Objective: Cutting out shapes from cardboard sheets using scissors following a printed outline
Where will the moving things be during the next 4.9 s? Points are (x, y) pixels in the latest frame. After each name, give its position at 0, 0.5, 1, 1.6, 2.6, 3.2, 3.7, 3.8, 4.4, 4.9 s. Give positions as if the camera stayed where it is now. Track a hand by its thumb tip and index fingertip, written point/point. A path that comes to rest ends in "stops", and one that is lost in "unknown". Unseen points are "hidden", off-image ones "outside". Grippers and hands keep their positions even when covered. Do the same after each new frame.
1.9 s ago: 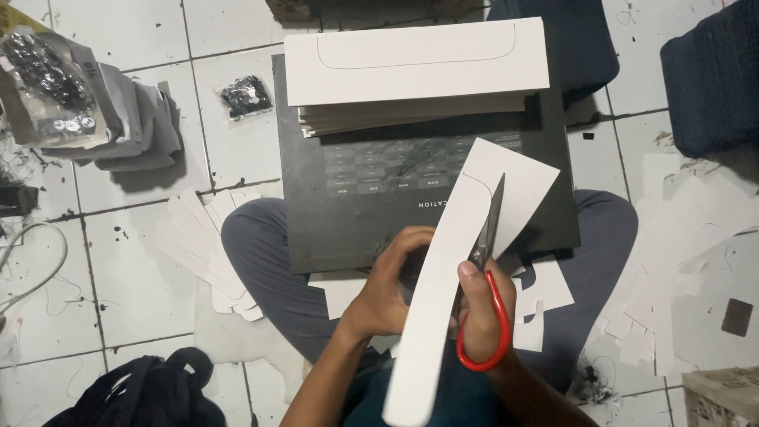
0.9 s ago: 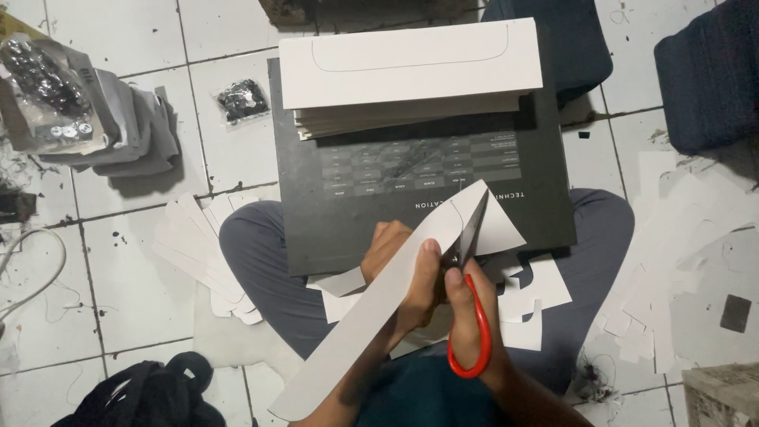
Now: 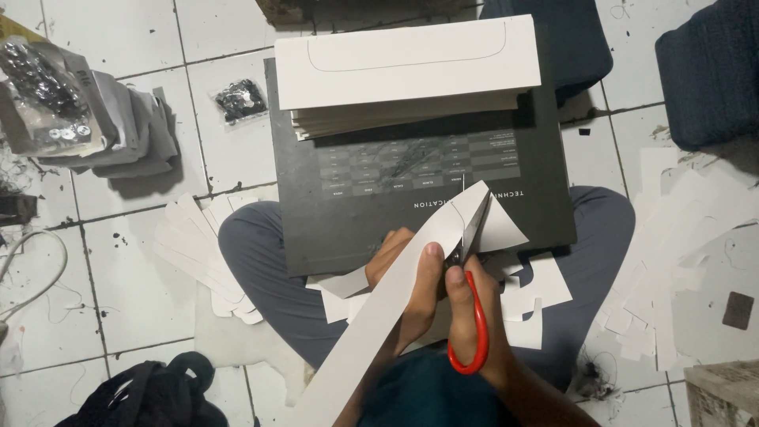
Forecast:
red and yellow handled scissors: (460, 263) (460, 262) (458, 267) (456, 268) (453, 272) (450, 272) (451, 272) (452, 272) (477, 263) (429, 269)
white cardboard strip with rounded corners: (379, 318) (375, 311) (361, 299) (335, 281) (324, 284) (316, 268) (317, 264) (317, 261) (339, 240) (296, 221)
left hand: (437, 253)/(439, 277) (437, 250)/(436, 273) (429, 248)/(440, 264) (417, 242)/(419, 261) (422, 235)/(426, 261) (416, 232)/(415, 260) (414, 228)/(415, 257) (412, 229)/(415, 254) (423, 256)/(424, 258) (337, 260)/(347, 286)
right hand: (458, 274)/(437, 281) (459, 274)/(434, 277) (454, 270)/(429, 274) (446, 275)/(427, 280) (445, 278)/(425, 283) (441, 281)/(424, 288) (443, 283)/(424, 287) (442, 281)/(425, 286) (459, 268)/(448, 269) (410, 282)/(403, 285)

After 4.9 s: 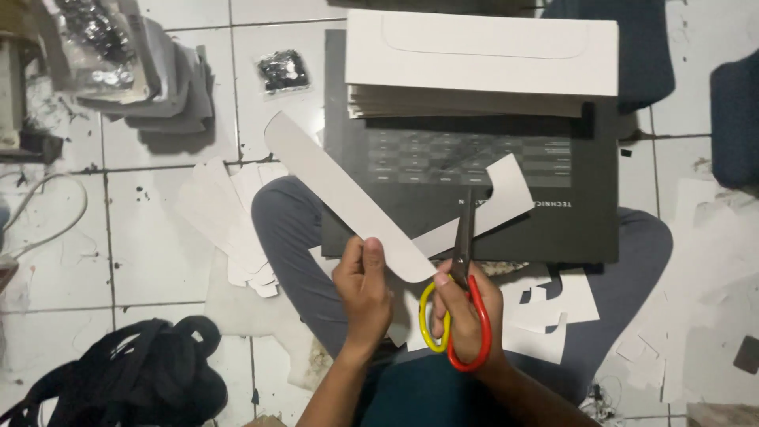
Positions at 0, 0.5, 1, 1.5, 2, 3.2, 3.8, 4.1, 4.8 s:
red and yellow handled scissors: (461, 268) (460, 274) (512, 290) (509, 272) (481, 254) (510, 249) (554, 247) (514, 257) (488, 276)
white cardboard strip with rounded corners: (346, 198) (198, 227) (198, 227) (198, 227) hidden hidden hidden hidden hidden
curved white cardboard offcut: (441, 238) (441, 238) (448, 280) hidden hidden hidden hidden hidden hidden
white cardboard sheet with printed outline: (482, 53) (482, 53) (482, 53) (482, 53) (463, 97) (320, 292) (423, 203) (337, 215) (361, 224)
left hand: (373, 245)/(377, 272) (220, 255)/(185, 247) (451, 289)/(454, 266) (439, 159)/(438, 125) (450, 141)/(467, 105) (349, 242)/(349, 231) (461, 272)/(456, 266) (429, 224)/(440, 247) (447, 235)/(455, 256)
right hand: (441, 278)/(432, 280) (440, 281)/(431, 286) (487, 294)/(478, 289) (486, 277)/(477, 267) (460, 264)/(455, 258) (503, 256)/(479, 239) (531, 241)/(531, 222) (505, 265)/(484, 240) (473, 286)/(453, 261)

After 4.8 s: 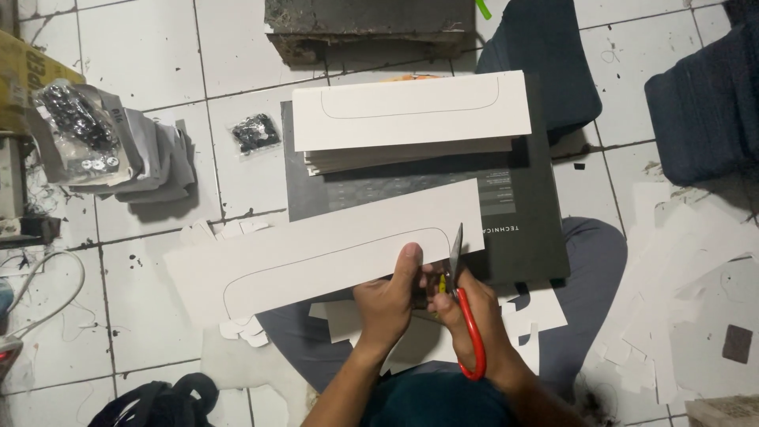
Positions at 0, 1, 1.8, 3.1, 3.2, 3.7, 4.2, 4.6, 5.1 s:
red and yellow handled scissors: (455, 285) (454, 283) (448, 285) (447, 282) (452, 280) (448, 279) (445, 281) (441, 286) (434, 291)
white cardboard sheet with printed outline: (328, 254) (333, 256) (319, 254) (319, 192) (325, 192) (324, 192) (331, 178) (332, 169) (336, 169)
left hand: (412, 252)/(425, 270) (410, 252)/(424, 268) (404, 253)/(417, 264) (419, 246)/(412, 280) (426, 250)/(420, 278) (419, 248)/(417, 280) (414, 248)/(403, 287) (410, 249)/(399, 283) (402, 253)/(392, 282)
right hand: (439, 296)/(425, 275) (439, 290)/(424, 280) (440, 294)/(424, 298) (447, 288)/(416, 294) (450, 284)/(430, 306) (442, 285)/(430, 304) (438, 288)/(422, 298) (434, 291)/(420, 300) (428, 300)/(416, 309)

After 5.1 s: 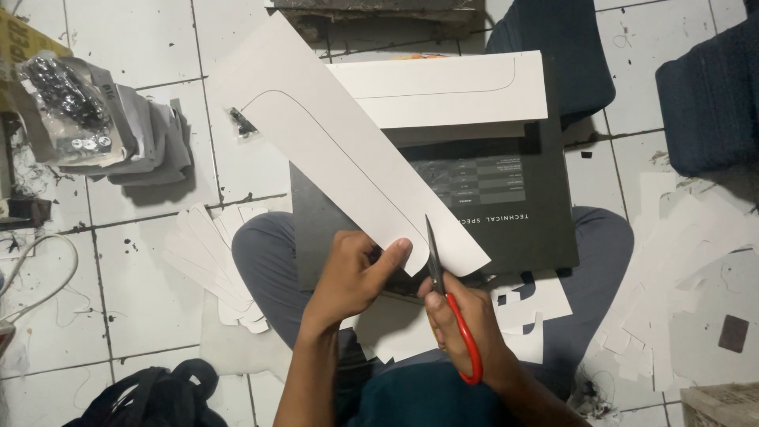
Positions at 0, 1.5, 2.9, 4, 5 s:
white cardboard sheet with printed outline: (344, 158) (362, 160) (387, 162) (410, 174) (417, 208)
left hand: (409, 247)/(397, 276) (401, 255)/(383, 276) (384, 222)/(372, 249) (412, 244)/(412, 259) (411, 235)/(399, 264)
right hand: (433, 294)/(419, 302) (430, 300)/(421, 315) (424, 301)/(415, 315) (436, 292)/(432, 300) (431, 300)/(427, 284)

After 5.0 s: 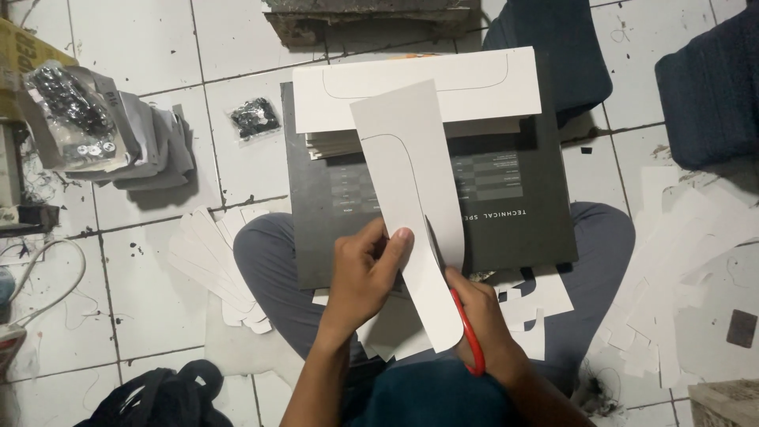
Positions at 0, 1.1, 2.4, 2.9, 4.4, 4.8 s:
white cardboard sheet with printed outline: (413, 208) (398, 231) (416, 264) (435, 294) (435, 310) (427, 310)
left hand: (406, 234)/(395, 263) (372, 207)/(372, 241) (386, 220)/(392, 245) (410, 237)/(412, 257) (429, 248)/(428, 270) (428, 250)/(437, 258)
right hand: (430, 299)/(426, 283) (420, 316)/(418, 299) (423, 310)/(423, 309) (429, 290)/(421, 279) (452, 285)/(434, 272) (447, 286)/(436, 289)

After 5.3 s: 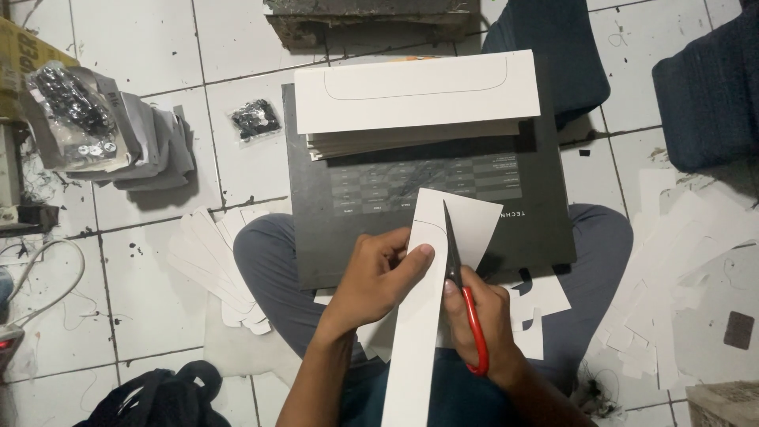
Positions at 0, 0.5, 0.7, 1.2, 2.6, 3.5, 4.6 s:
red and yellow handled scissors: (458, 276) (458, 283) (452, 283) (457, 284) (478, 263) (469, 271) (468, 276)
white cardboard sheet with printed outline: (420, 311) (393, 323) (398, 315) (410, 319) (404, 286) (390, 315) (369, 306)
left hand: (430, 253)/(429, 270) (421, 259)/(416, 279) (420, 253)/(419, 271) (427, 258)/(423, 279) (421, 274)/(423, 290) (445, 255)/(448, 263) (435, 254)/(432, 277)
right hand: (447, 284)/(440, 297) (448, 290)/(430, 287) (441, 295)/(431, 303) (445, 289)/(432, 293) (467, 270)/(448, 275) (456, 282)/(439, 274) (456, 283)/(439, 283)

